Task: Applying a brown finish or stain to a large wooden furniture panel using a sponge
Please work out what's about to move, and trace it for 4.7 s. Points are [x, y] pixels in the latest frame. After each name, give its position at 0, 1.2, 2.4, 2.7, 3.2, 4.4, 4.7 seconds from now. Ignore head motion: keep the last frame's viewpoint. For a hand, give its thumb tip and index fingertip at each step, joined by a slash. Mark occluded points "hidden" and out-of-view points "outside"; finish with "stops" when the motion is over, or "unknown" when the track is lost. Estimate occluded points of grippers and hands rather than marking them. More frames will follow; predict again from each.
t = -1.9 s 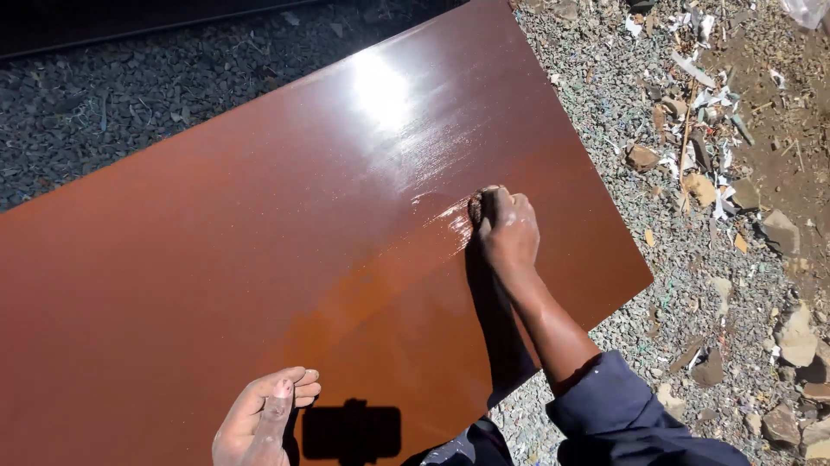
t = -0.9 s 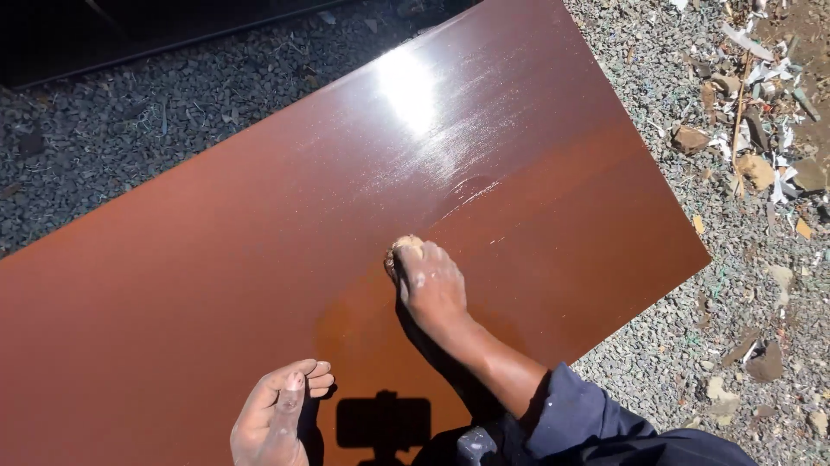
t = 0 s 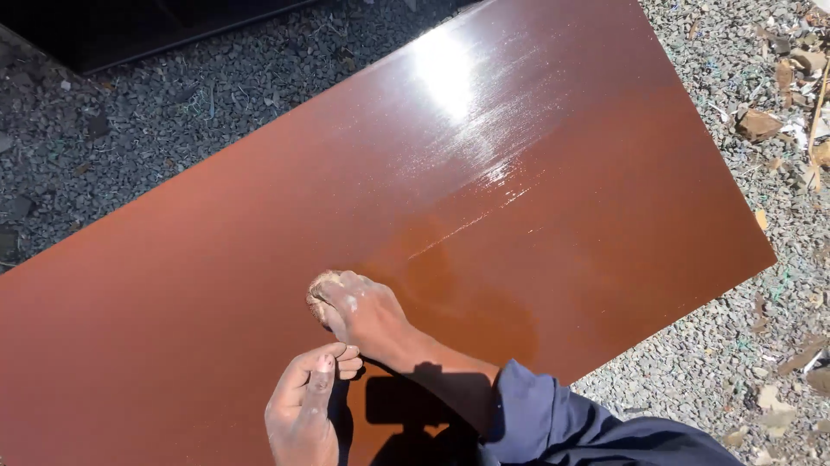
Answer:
brown-stained sponge pad: [324, 291] [773, 221] [736, 370] outside outside outside outside
left hand: [326, 358]/[344, 348] [511, 265]/[481, 282] [441, 428]/[457, 419] outside outside outside outside
right hand: [343, 294]/[337, 290] [772, 212]/[775, 213] [760, 353]/[745, 345] outside outside outside outside

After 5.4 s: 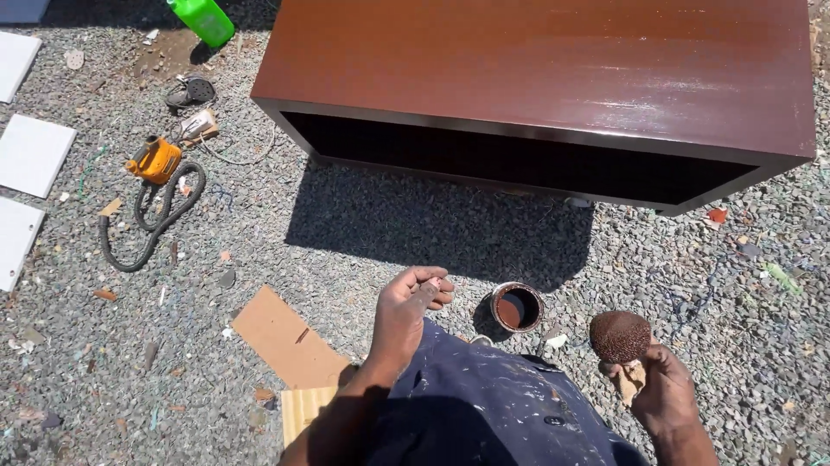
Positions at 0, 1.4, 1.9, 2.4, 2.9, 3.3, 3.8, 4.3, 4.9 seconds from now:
brown-stained sponge pad: [620, 338] [595, 329] [588, 341] [571, 341] [515, 319] [504, 316] [508, 303] [491, 326] [494, 324]
left hand: [437, 280]/[446, 273] [414, 280]/[434, 283] [417, 290]/[429, 278] [437, 304]/[444, 307] [501, 273]/[492, 274] [501, 279]/[496, 280] [494, 285]/[496, 287] [490, 290]/[495, 290] [493, 295]/[499, 293]
right hand: [643, 350]/[636, 341] [615, 371]/[612, 345] [609, 350]/[598, 335] [597, 335]/[591, 345] [512, 317]/[519, 319] [504, 317]/[509, 320] [509, 303]/[512, 307] [501, 333]/[510, 329] [505, 322]/[507, 326]

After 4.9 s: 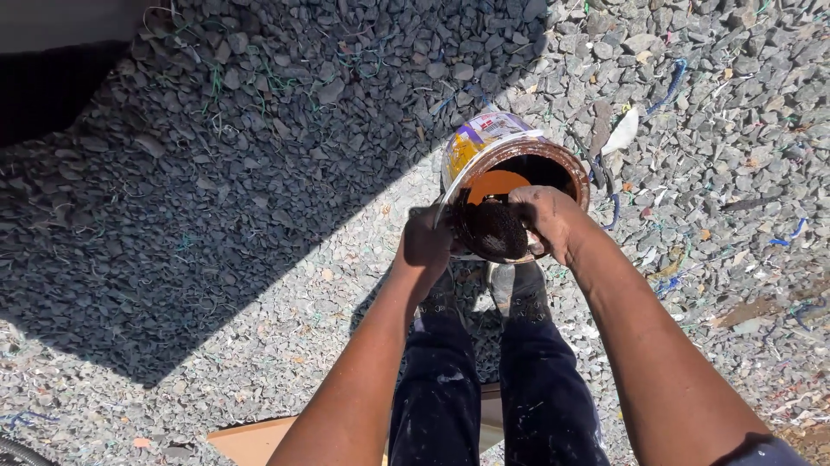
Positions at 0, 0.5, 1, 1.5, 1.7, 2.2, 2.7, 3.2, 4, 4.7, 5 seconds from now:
brown-stained sponge pad: [498, 229] [515, 259] [491, 314] outside hidden hidden hidden hidden hidden hidden hidden
open can of brown stain: [516, 186] [455, 193] [295, 225] [269, 271] stops
left hand: [457, 236]/[462, 203] [424, 266]/[415, 246] [341, 289]/[335, 270] outside outside unknown
right hand: [514, 209]/[523, 207] [518, 238]/[504, 236] [508, 303]/[476, 299] outside unknown

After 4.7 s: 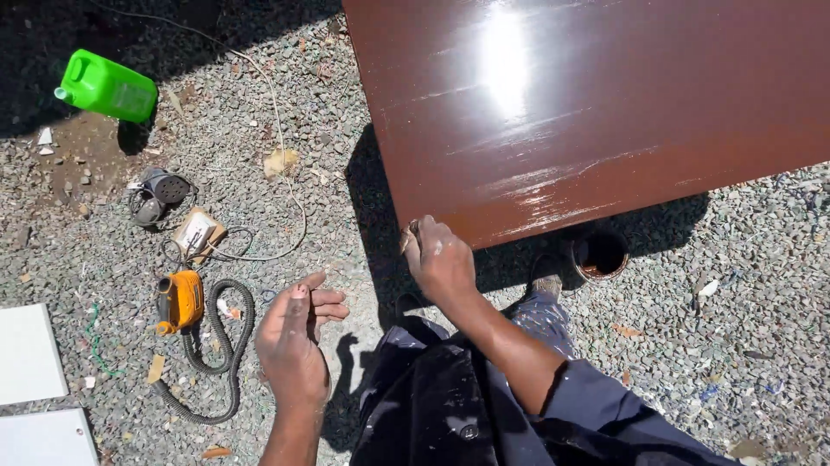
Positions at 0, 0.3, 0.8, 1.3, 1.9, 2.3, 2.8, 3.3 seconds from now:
brown-stained sponge pad: [412, 237] [398, 217] [751, 119] outside [424, 243] [566, 243] [409, 282] [360, 318]
left hand: [300, 287]/[322, 277] [296, 277]/[320, 269] [583, 171]/[581, 189] [650, 135]/[646, 154] [400, 248]/[413, 248] [336, 289]/[356, 287] [294, 306]/[321, 298] [311, 313]/[339, 307]
right hand: [409, 239]/[423, 232] [398, 239]/[391, 218] [751, 144]/[773, 117] outside [419, 251]/[424, 243] [558, 243]/[570, 244] [413, 291]/[423, 276] [380, 322]/[382, 310]

